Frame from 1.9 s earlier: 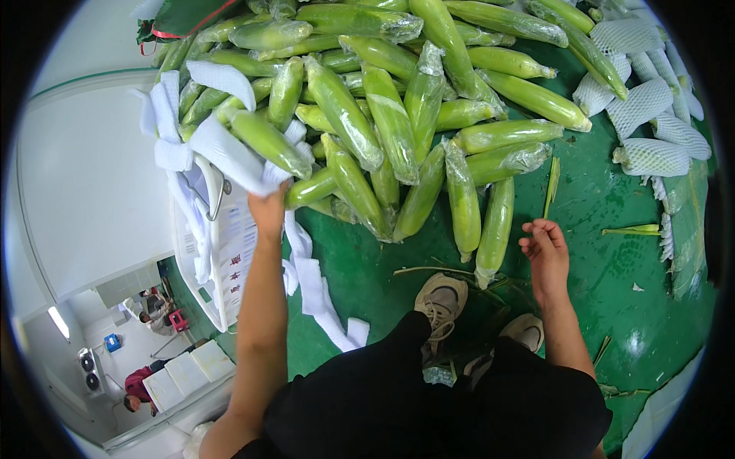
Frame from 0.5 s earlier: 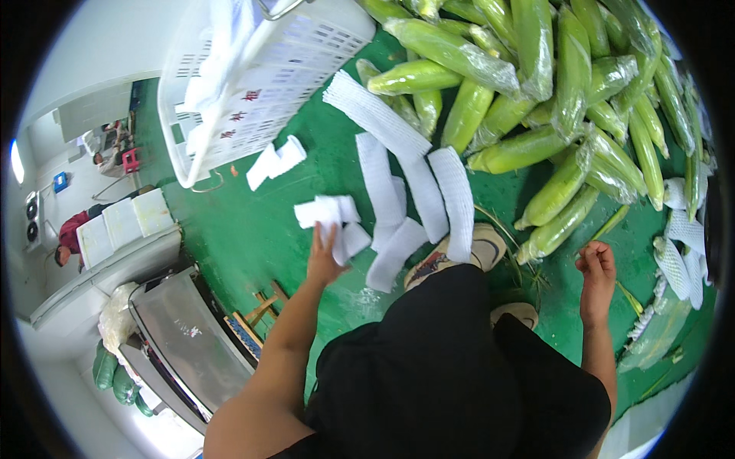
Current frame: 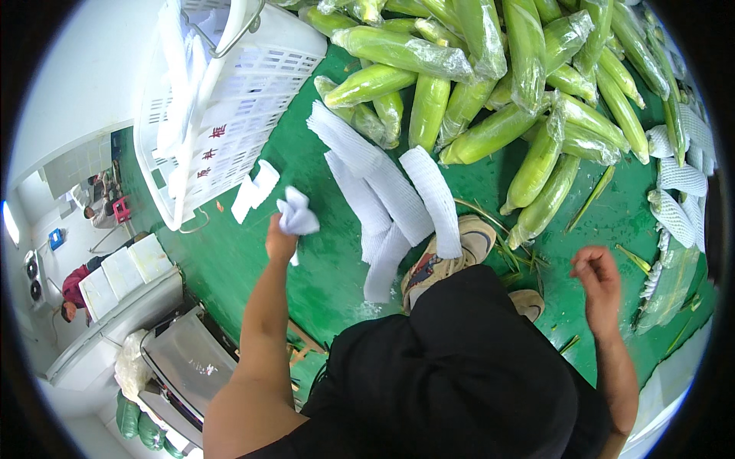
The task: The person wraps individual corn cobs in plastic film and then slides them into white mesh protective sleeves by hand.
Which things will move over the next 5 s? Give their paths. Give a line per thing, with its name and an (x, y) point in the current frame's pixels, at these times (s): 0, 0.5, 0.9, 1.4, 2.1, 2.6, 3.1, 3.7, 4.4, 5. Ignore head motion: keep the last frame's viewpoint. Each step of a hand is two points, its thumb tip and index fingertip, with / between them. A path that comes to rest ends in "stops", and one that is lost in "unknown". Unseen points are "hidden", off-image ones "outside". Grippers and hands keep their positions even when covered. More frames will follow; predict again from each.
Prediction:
bunch of white mesh sleeves: (385, 195) (385, 195) (385, 204) (466, 199) (619, 243) (615, 280) stops
film-wrapped corn cob: (536, 161) (536, 161) (536, 161) (536, 161) (536, 161) (536, 161) (536, 161) (536, 161) (658, 253) hidden
white mesh sleeve: (341, 138) (341, 138) (341, 138) (341, 138) (341, 138) (370, 161) (559, 239) (580, 248) (647, 363) (677, 273)
left hand: (297, 232)/(281, 213) (274, 210)/(267, 182) (364, 243)/(345, 204) (420, 248)/(420, 183) (580, 307)/(611, 230) (365, 158)/(348, 140) (543, 214)/(564, 153) (545, 169)/(535, 145) (642, 270)/(672, 285) (647, 234)/(668, 223)
right hand: (577, 267)/(579, 261) (557, 273)/(559, 267) (562, 270)/(562, 263) (487, 230)/(501, 193) (618, 277)/(629, 254) (648, 247)/(660, 223) (578, 221)/(590, 180) (604, 240)/(611, 249) (668, 298)/(676, 270) (673, 231)/(667, 206)

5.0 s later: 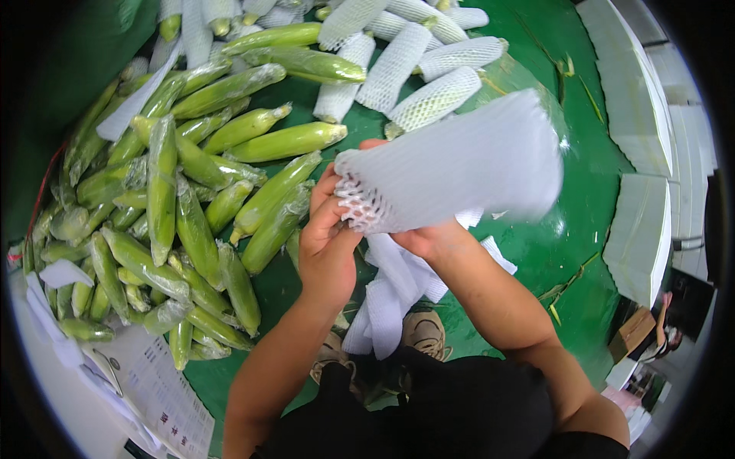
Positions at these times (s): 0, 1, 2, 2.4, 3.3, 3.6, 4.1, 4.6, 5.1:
film-wrapped corn cob: hidden hidden (340, 177) (619, 155) stops
white mesh sleeve: (450, 170) (462, 271) (343, 184) (619, 155) stops
film-wrapped corn cob: (277, 229) (277, 229) (277, 229) (265, 240) (323, 251) (333, 261) (323, 269) (287, 269) hidden
white mesh sleeve: hidden hidden hidden hidden (406, 209) (400, 216) (421, 239) (337, 336) (388, 210)
left hand: (360, 224)/(366, 180) (327, 220)/(335, 222) (338, 221)/(327, 200) (312, 205)/(313, 196) (306, 231)/(302, 219) (302, 247)/(300, 235) (301, 253)/(292, 232) (282, 244)/(276, 254) (277, 299)/(306, 253)
right hand: (395, 158)/(367, 153) (374, 164)/(369, 163) (383, 160)/(344, 171) (383, 235)/(384, 208) (408, 231)/(407, 195) (394, 242)/(388, 209) (399, 205)/(396, 185) (329, 305)/(343, 288) (338, 229)/(331, 212)

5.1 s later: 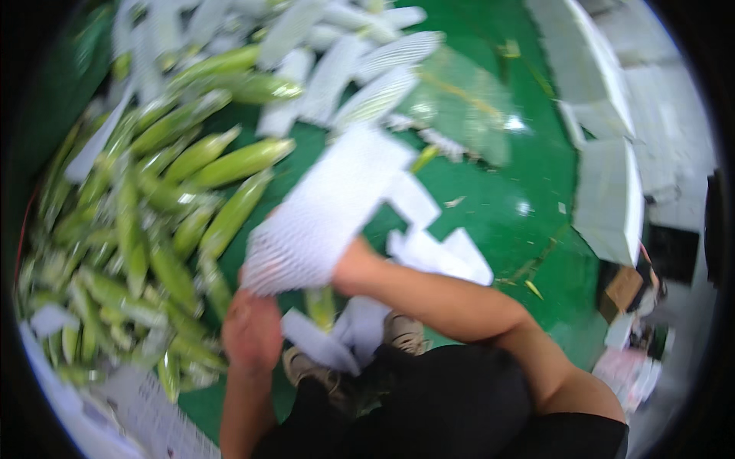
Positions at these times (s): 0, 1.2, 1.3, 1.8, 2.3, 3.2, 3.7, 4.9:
white mesh sleeve: (327, 212) (397, 73) stops
film-wrapped corn cob: (214, 287) (222, 298) (223, 299) (255, 313) (262, 276) (272, 285) (275, 287) (380, 185)
white mesh sleeve: (411, 200) (375, 171) (378, 177) (314, 305) (298, 303) (315, 264) (274, 286) (380, 188)
film-wrapped corn cob: (320, 305) (320, 305) (320, 305) (320, 305) (320, 305) (320, 305) (320, 305) (328, 262)
left hand: (239, 311)/(258, 266) (230, 263)/(198, 246) (232, 268)/(201, 248) (270, 292)/(246, 262) (279, 268)/(269, 261) (248, 294)/(251, 269) (275, 293)/(254, 281) (330, 276)/(320, 245)
right hand: (287, 240)/(279, 225) (379, 201)/(386, 165) (385, 203)/(386, 172) (296, 301)/(262, 251) (313, 302)/(327, 281) (293, 247)/(284, 244) (284, 247)/(286, 241) (446, 138)/(429, 141)

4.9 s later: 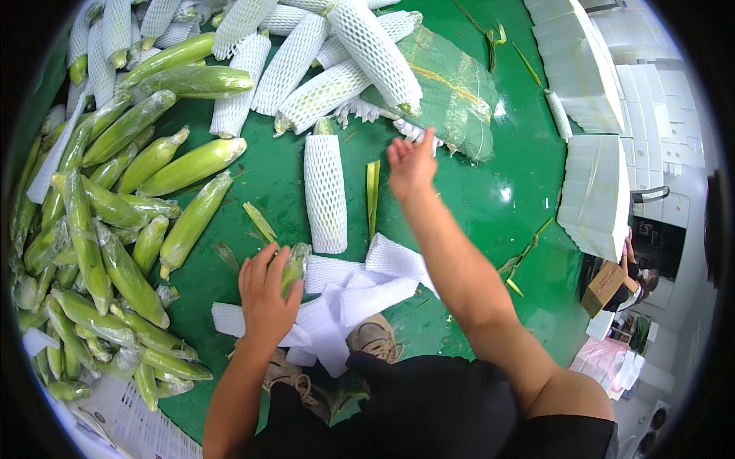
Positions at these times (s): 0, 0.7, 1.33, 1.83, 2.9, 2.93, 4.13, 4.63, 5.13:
green bundle of packed sleeves: (448, 92) (562, 184) (494, 376) stops
film-wrapped corn cob: (292, 271) (284, 280) (297, 272) (256, 342) (295, 295) (289, 299) (525, 128) stops
white mesh sleeve: (396, 259) (396, 259) (414, 268) (387, 320) (350, 306) (346, 309) (526, 124) stops
film-wrapped corn cob: (195, 223) (195, 223) (195, 223) (195, 223) (195, 223) (195, 223) (215, 238) (231, 292) (336, 209)
white mesh sleeve: hidden hidden hidden hidden hidden hidden (323, 272) (274, 333) (395, 333)
left hand: (295, 283)/(284, 251) (295, 317)/(277, 288) (297, 290)/(282, 260) (268, 318)/(252, 302) (310, 318)/(316, 293) (301, 322)/(309, 292) (251, 223)/(241, 196) (250, 274)/(243, 264) (292, 300)/(301, 276)
right hand: (431, 132)/(411, 134) (614, 215)/(597, 196) (441, 274)/(453, 252) (357, 282)/(332, 244) (318, 255)/(315, 228) (315, 254)/(313, 230) (329, 278)/(326, 255) (277, 311)/(281, 288) (308, 274)/(294, 234)

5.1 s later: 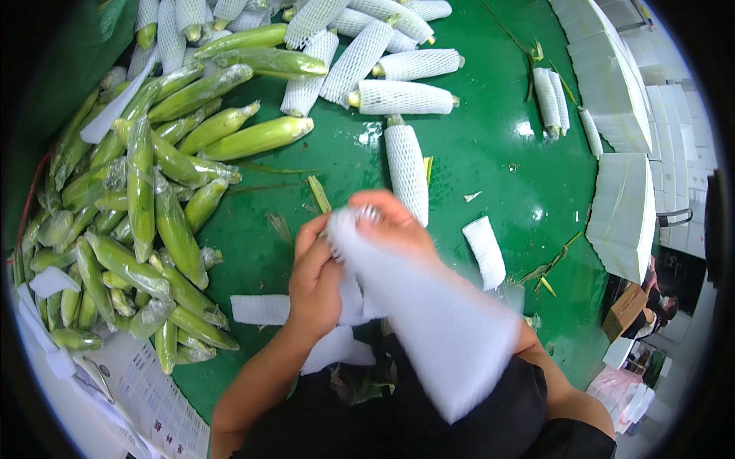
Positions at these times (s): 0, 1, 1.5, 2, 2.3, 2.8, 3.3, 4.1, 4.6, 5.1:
film-wrapped corn cob: (381, 187) (488, 129) (526, 72) stops
white mesh sleeve: (427, 316) (492, 130) (526, 72) stops
film-wrapped corn cob: (255, 138) (255, 138) (255, 138) (270, 169) (303, 204) (356, 271) (320, 287) (310, 290) (354, 241) (439, 118)
white mesh sleeve: hidden (373, 274) (370, 288) (368, 281) (358, 241) (435, 263) (345, 272) (308, 296) (360, 236) (446, 118)
white mesh sleeve: hidden hidden hidden hidden (253, 299) (253, 299) (253, 299) (253, 299) (253, 299) (236, 304)
left hand: (342, 260)/(353, 237) (352, 273)/(335, 237) (275, 207)/(264, 178) (241, 188)/(255, 151) (284, 244)/(295, 213) (345, 313)/(356, 287) (305, 300)/(306, 277) (301, 290)/(294, 280) (319, 264)/(307, 235) (289, 272)/(278, 257)
right hand: (363, 230)/(351, 198) (448, 177)/(429, 167) (363, 260)/(364, 253) (382, 246)/(388, 242) (404, 219)/(403, 215) (370, 248)/(359, 242) (326, 261)/(323, 251) (324, 251)/(321, 249) (413, 195)/(366, 197) (330, 291)/(325, 255)

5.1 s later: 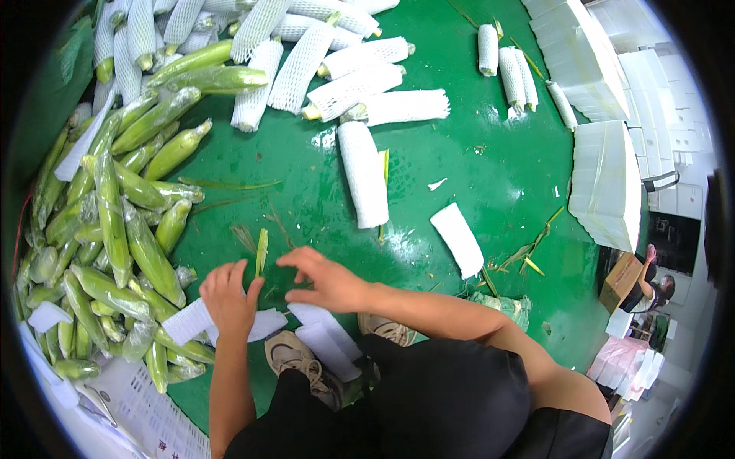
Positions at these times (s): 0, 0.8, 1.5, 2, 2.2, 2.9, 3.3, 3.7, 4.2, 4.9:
film-wrapped corn cob: (111, 218) (111, 218) (243, 263) (262, 266) (279, 269) (455, 91) (495, 74) stops
white mesh sleeve: (195, 318) (263, 337) (419, 304) (353, 234) (288, 275) (458, 96) (495, 74) stops
white mesh sleeve: (84, 140) (84, 140) (84, 140) (84, 140) (84, 140) (78, 130) (311, 299) (312, 338) (321, 277) (391, 266)
film-wrapped corn cob: (153, 257) (153, 257) (153, 257) (153, 257) (153, 257) (153, 257) (153, 257) (153, 257) (215, 249) (287, 247)
left hand: (257, 281)/(245, 268) (168, 215)/(127, 205) (277, 260)/(282, 247) (257, 271)/(270, 236) (257, 263)/(264, 248) (75, 168)/(70, 148) (254, 285)/(253, 279) (288, 291)/(257, 256) (250, 224)/(245, 194) (340, 276)/(347, 249)
right hand: (295, 296)/(286, 261) (306, 307)/(318, 299) (356, 258)/(333, 230) (294, 209)/(292, 204) (293, 223)/(291, 223) (377, 168)/(358, 168) (274, 253)/(256, 227) (292, 320)/(282, 276) (350, 221)/(346, 205) (344, 207)/(343, 197)

